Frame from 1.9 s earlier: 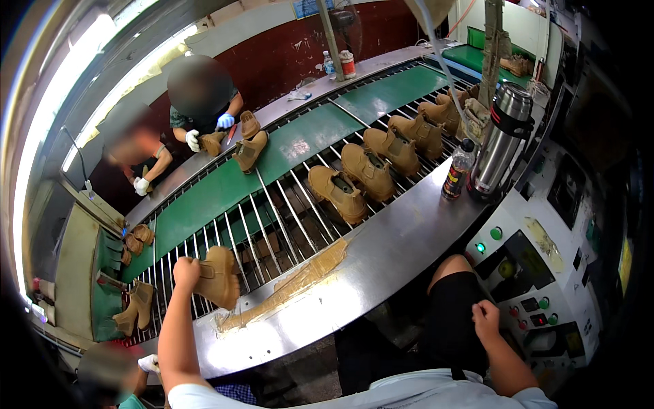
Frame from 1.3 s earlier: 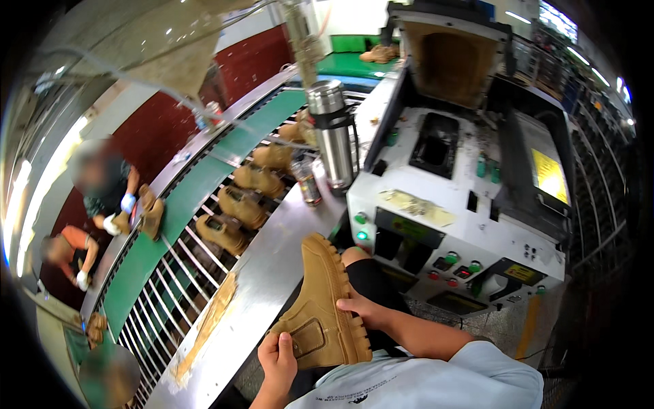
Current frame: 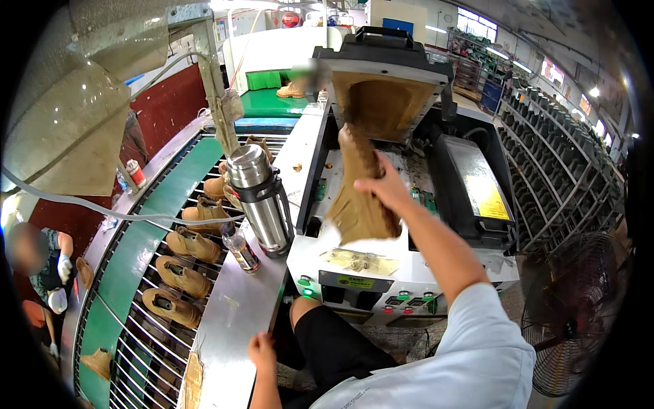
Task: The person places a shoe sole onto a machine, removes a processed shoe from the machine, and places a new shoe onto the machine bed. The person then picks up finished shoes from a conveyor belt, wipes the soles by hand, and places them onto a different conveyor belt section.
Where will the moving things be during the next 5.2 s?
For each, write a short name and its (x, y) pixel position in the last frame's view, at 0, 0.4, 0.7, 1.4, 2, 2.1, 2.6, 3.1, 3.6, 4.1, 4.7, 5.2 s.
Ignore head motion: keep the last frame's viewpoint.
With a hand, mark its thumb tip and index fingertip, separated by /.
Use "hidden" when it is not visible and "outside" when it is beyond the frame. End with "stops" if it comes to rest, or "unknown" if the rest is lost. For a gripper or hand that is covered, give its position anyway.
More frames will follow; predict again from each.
tan boot: (361, 194) (378, 179) (382, 182) (373, 177) (374, 173) (373, 173) (375, 182) (375, 182) hidden hidden hidden hidden
tan boot: hidden hidden hidden (488, 203) (488, 203) (488, 203) (488, 203) (487, 195) (496, 188) (472, 227) (193, 368) (154, 347)
left hand: (261, 332)/(270, 340) (235, 378)/(241, 383) (236, 376)/(242, 382) (231, 374)/(228, 376) (229, 374)/(231, 379) (228, 374)/(231, 380) (270, 326)/(265, 318) (277, 333)/(278, 333) (239, 364)/(234, 361) (286, 338)/(290, 328) (193, 390)/(191, 378) (151, 344)/(150, 355)
right hand: (358, 186)/(377, 153) (364, 163)/(385, 152) (367, 171)/(389, 160) (356, 192)/(368, 179) (356, 196)/(367, 181) (354, 196)/(365, 180) (436, 203)/(440, 192) (481, 206)/(497, 195) (485, 214)/(509, 198) (464, 264)/(469, 232) (251, 390)/(234, 368) (294, 365)/(288, 355)

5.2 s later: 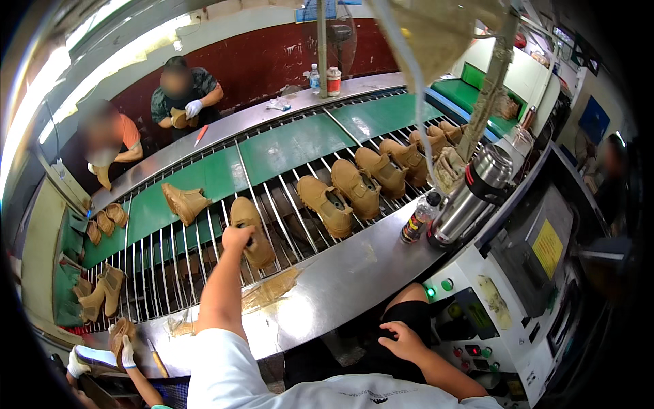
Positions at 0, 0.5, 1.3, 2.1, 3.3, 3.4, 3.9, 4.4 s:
tan boot: (251, 233) (266, 224) stops
tan boot: (186, 202) (186, 202) (201, 275) (540, 348) (578, 310) (583, 314) stops
left hand: (253, 230)/(241, 237) (192, 220)/(186, 223) (189, 314)/(198, 304) (423, 337)/(424, 335) (355, 296)/(355, 297) (399, 314)/(397, 315) (477, 367)/(476, 366) (312, 293)/(311, 299)
right hand: (380, 339)/(382, 327) (333, 298)/(335, 296) (332, 301)/(337, 302) (517, 367)/(521, 348) (567, 312)/(573, 311) (562, 333)/(569, 328) (509, 408)/(502, 408) (483, 357)/(485, 361)

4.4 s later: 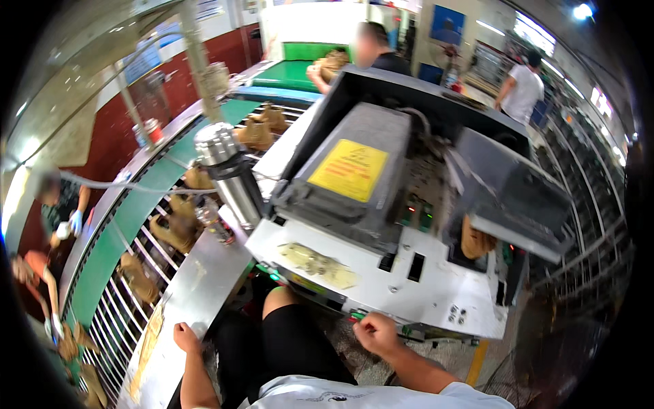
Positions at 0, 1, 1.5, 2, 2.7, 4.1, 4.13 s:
tan boot: hidden (350, 175) (357, 171) (349, 175) (180, 342) (129, 292) (129, 289)
left hand: (183, 323)/(188, 328) (191, 344)/(194, 350) (192, 345)/(194, 351) (188, 340)/(193, 346) (173, 369)/(179, 344) (131, 290)/(127, 292) (134, 289)/(129, 292)
right hand: (355, 329)/(362, 331) (336, 272)/(345, 259) (340, 174)/(379, 152) (355, 157)/(379, 137) (198, 338)/(198, 327) (248, 335)/(241, 326) (240, 336)/(233, 327)

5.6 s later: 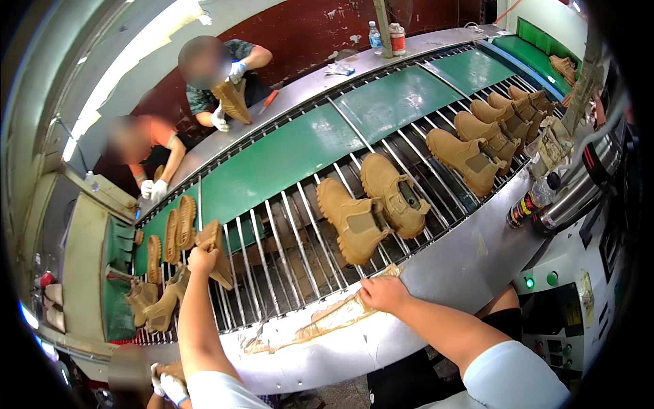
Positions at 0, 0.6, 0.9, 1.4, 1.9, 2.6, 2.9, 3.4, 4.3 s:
tan boot: (213, 254) (311, 383) (307, 388) (417, 392) (555, 348) (566, 343) (584, 321) hidden (621, 231)
left hand: (216, 253)/(211, 247) outside/(315, 398) outside/(312, 395) outside/(431, 406) (489, 388)/(486, 389) (525, 367)/(526, 347) (541, 340)/(541, 322) (357, 336)/(354, 331) (342, 337)/(337, 339)
right hand: (364, 290)/(370, 288) (411, 351)/(409, 344) (420, 373)/(418, 365) (440, 375)/(401, 376) (558, 353)/(550, 319) (558, 360)/(574, 301) (572, 345)/(595, 289) unknown

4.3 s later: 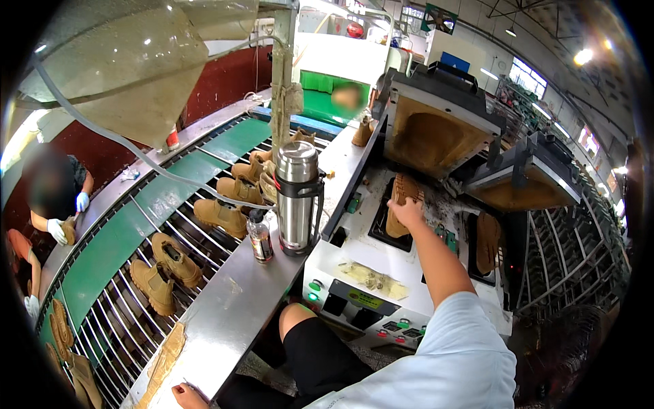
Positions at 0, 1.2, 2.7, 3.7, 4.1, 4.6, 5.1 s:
tan boot: (487, 243) (487, 243) (430, 291) (138, 312) (138, 311) (142, 307) (142, 307)
left hand: (183, 381)/(185, 385) (275, 327)/(262, 319) (311, 368)/(302, 343) (150, 322)/(136, 321) (155, 331)/(137, 319) (88, 281)/(81, 284) (92, 279)/(92, 285)
right hand: (397, 206)/(416, 198) (435, 282)/(441, 271) (400, 331)/(397, 309) (243, 334)/(244, 329) (188, 362)/(188, 360) (153, 383)/(157, 381) (144, 379)/(148, 380)

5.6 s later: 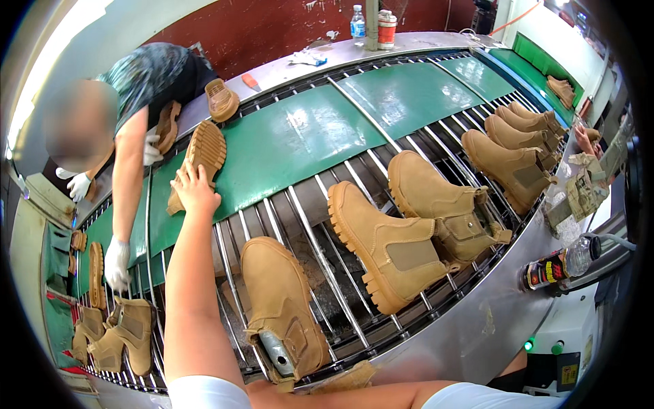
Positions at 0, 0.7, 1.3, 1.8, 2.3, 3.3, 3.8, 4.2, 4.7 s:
tan boot: (200, 164) (210, 226) outside outside outside hidden hidden hidden hidden
left hand: (211, 196)/(197, 166) (209, 263)/(188, 230) outside outside/(232, 401) unknown
right hand: outside/(243, 405) (235, 393)/(234, 390) outside outside unknown

